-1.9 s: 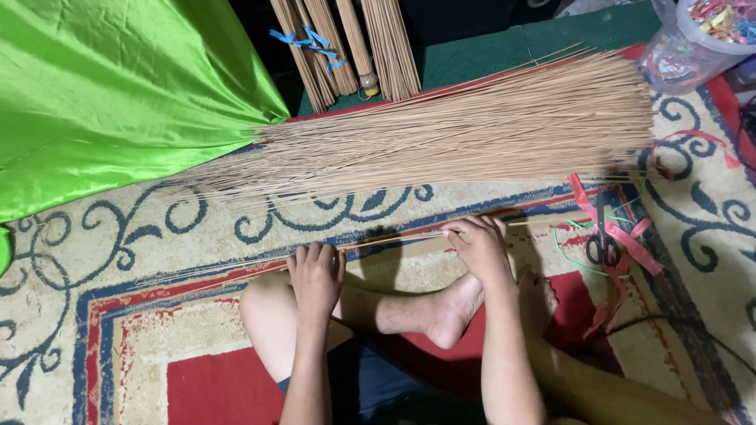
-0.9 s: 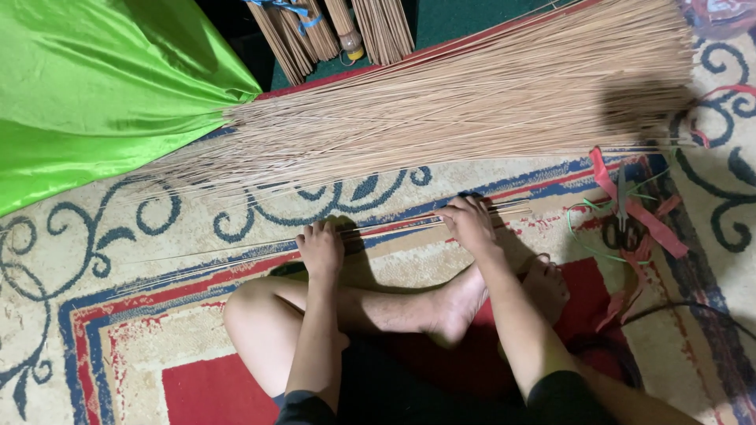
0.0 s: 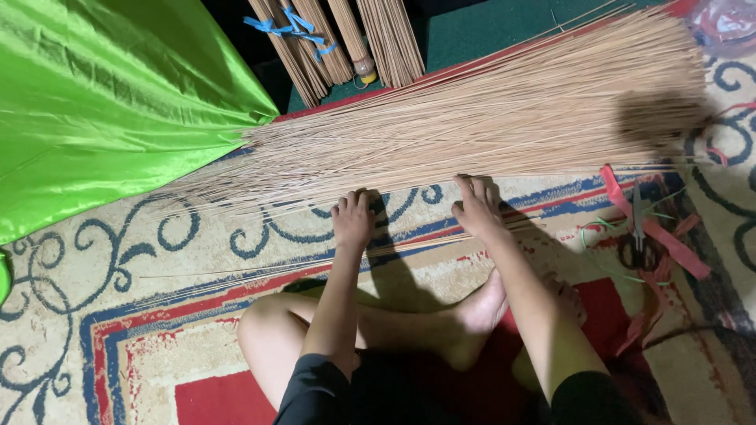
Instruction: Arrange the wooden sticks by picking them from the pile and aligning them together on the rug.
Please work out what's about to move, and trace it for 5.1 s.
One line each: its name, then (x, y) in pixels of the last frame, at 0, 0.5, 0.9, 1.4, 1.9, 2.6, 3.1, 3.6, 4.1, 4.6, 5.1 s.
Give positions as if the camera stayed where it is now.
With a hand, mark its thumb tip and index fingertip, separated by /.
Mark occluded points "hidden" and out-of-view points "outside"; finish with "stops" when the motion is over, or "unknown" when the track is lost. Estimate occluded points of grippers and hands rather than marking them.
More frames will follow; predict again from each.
thin wooden stick: hidden hidden (387, 194) (371, 246) (350, 297) (324, 363) (314, 380) (317, 368) (318, 370) (315, 377) (313, 381)
left hand: (373, 215)/(364, 203) (362, 211)/(360, 200) (347, 211)/(341, 211) (378, 252)/(372, 261) (344, 300)/(339, 305) (330, 355)/(319, 365) (337, 371)/(322, 380) (334, 360)/(318, 367) (329, 362)/(317, 370) (340, 369)/(328, 381) (340, 374)/(331, 383)
right hand: (452, 209)/(454, 181) (453, 202)/(454, 178) (467, 191)/(469, 189) (431, 234)/(430, 232) (451, 288)/(450, 286) (472, 348)/(475, 344) (458, 364)/(463, 358) (465, 351)/(465, 346) (457, 356)/(450, 348) (453, 362)/(450, 354) (446, 362)/(444, 354)

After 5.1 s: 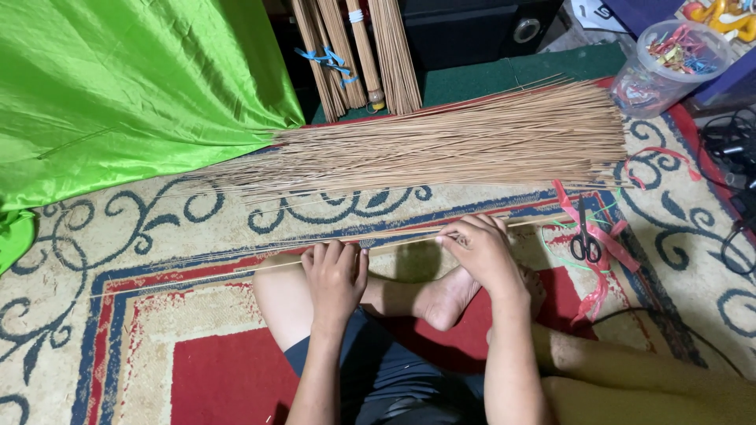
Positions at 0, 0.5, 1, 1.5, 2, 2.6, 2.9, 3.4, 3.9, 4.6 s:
thin wooden stick: (343, 254) (305, 259) (302, 262) (291, 262) (278, 258) (289, 255) (304, 254) (309, 253) stops
left hand: (362, 253)/(355, 260) (369, 254)/(363, 257) (359, 257)/(353, 260) (357, 255)/(346, 261) (366, 250)/(355, 253) (379, 252)/(371, 254) (362, 249)/(355, 250) (358, 249)/(348, 251) (361, 248)/(350, 249) (353, 242)/(344, 243)
right hand: (440, 242)/(439, 235) (419, 249)/(420, 245) (417, 248)/(419, 245) (436, 247)/(440, 249) (415, 246)/(418, 242) (397, 252)/(395, 249) (405, 243)/(400, 241) (402, 236)/(396, 234) (395, 239)/(390, 235) (424, 232)/(421, 228)

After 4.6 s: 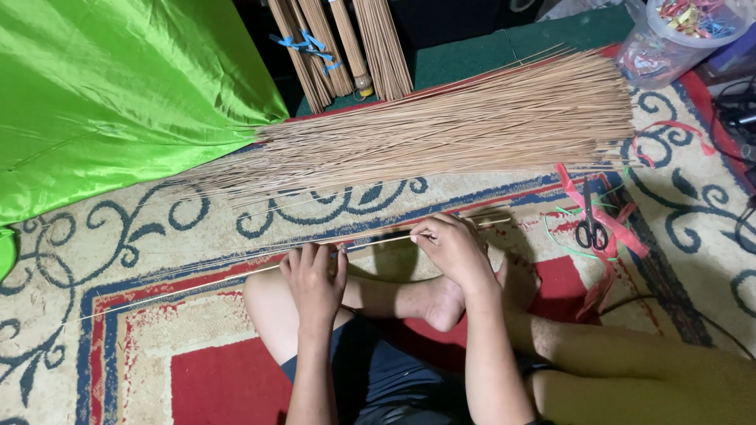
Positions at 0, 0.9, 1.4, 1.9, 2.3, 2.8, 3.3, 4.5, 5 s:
thin wooden stick: (293, 263) (298, 271) (296, 270) (309, 234) (337, 219) (341, 232) hidden hidden hidden
thin wooden stick: hidden hidden hidden hidden hidden hidden hidden (364, 208) (351, 231)
left hand: (341, 253)/(332, 255) (339, 265)/(325, 268) (351, 260)/(340, 265) (368, 228)/(363, 230) (348, 212)/(345, 213) (365, 232)/(356, 221) (368, 238)/(359, 226) (349, 217)/(342, 221) (358, 231)/(350, 238)
right hand: (417, 240)/(413, 235) (427, 254)/(424, 253) (427, 247)/(424, 246) (398, 222)/(396, 221) (438, 201)/(437, 198) (444, 222)/(443, 211) (441, 224)/(445, 213) (436, 199)/(436, 195) (432, 218)/(433, 215)

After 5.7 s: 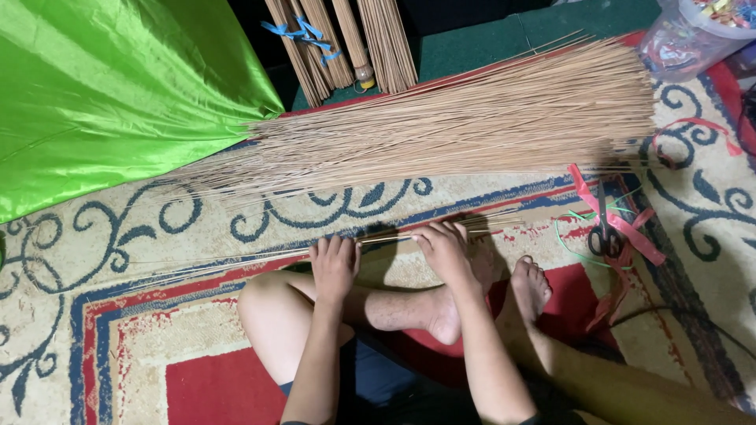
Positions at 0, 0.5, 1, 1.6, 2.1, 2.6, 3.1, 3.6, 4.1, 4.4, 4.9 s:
thin wooden stick: (325, 247) (304, 251) (292, 252) (297, 250) (307, 250) (306, 250) (302, 250) (303, 241) (304, 247) (299, 247) (275, 250)
left hand: (357, 244)/(348, 251) (364, 247)/(354, 253) (360, 249)/(351, 256) (357, 244)/(348, 251) (365, 246)/(354, 256) (363, 246)/(351, 256) (356, 243)/(344, 250) (344, 241)/(338, 242) (338, 258)/(331, 246) (348, 246)/(342, 246) (342, 242)/(335, 241)

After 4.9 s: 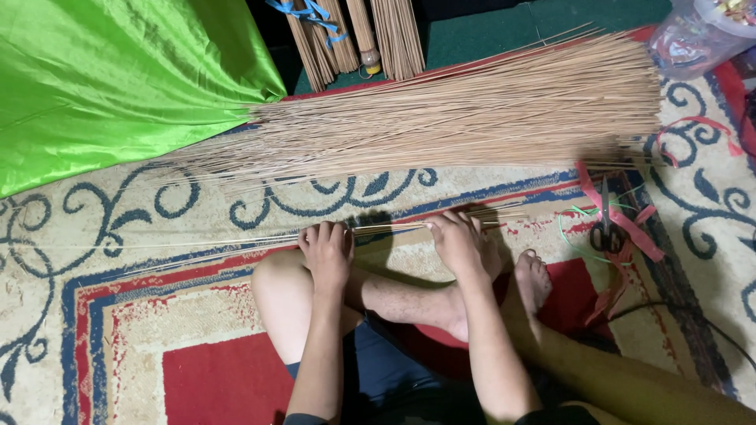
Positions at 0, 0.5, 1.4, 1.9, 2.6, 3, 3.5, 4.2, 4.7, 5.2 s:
thin wooden stick: (281, 238) (273, 238) (298, 233) (312, 235) (326, 236) (332, 238) hidden hidden hidden hidden
left hand: (349, 232)/(343, 231) (344, 231)/(335, 232) (361, 235)/(351, 235) (372, 239)/(363, 239) (371, 238)/(366, 237) (375, 239)/(368, 236) (379, 241)/(373, 238) (371, 228)/(367, 226) (376, 230)/(375, 231) (373, 227)/(367, 222)
right hand: (428, 227)/(426, 226) (423, 229)/(420, 226) (442, 238)/(437, 234) (456, 243)/(451, 237) (445, 235)/(443, 231) (449, 236)/(444, 228) (453, 237)/(449, 230) (458, 214)/(452, 208) (460, 217)/(454, 212) (452, 217)/(452, 204)

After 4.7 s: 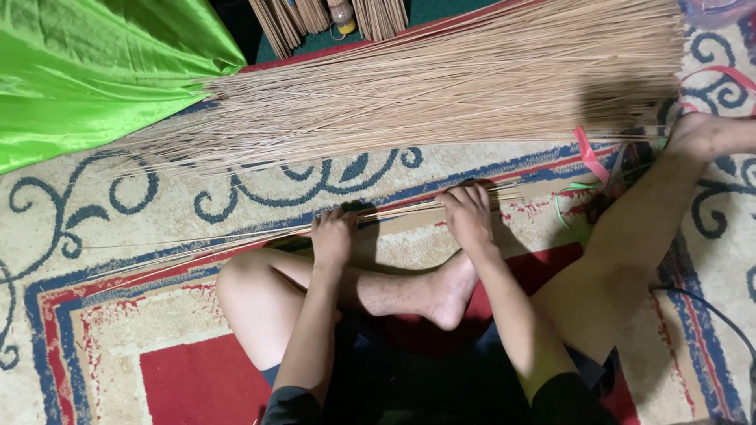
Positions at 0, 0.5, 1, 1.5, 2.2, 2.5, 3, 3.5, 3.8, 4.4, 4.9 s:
small bunch of thin wooden sticks: (314, 228) (315, 227) (315, 229) (308, 220) (304, 222) (299, 224) (293, 228) (293, 227) (302, 221) (308, 215) (310, 218)
left hand: (353, 222)/(352, 222) (350, 218)/(344, 213) (357, 225)/(351, 218) (350, 225)/(334, 219) (357, 223)/(331, 223) (360, 226)/(334, 225) (359, 225)/(337, 224) (359, 227)/(338, 225) (354, 221)/(339, 220) (355, 220)/(341, 217) (346, 201)/(333, 188)
right hand: (445, 205)/(438, 201) (436, 205)/(436, 191) (440, 216)/(443, 205) (456, 195)/(462, 196) (544, 181)/(550, 166) (526, 184)/(499, 175) (510, 182)/(501, 170) (447, 213)/(456, 206) (459, 212)/(466, 208) (438, 221)/(439, 212) (433, 205)/(435, 190)

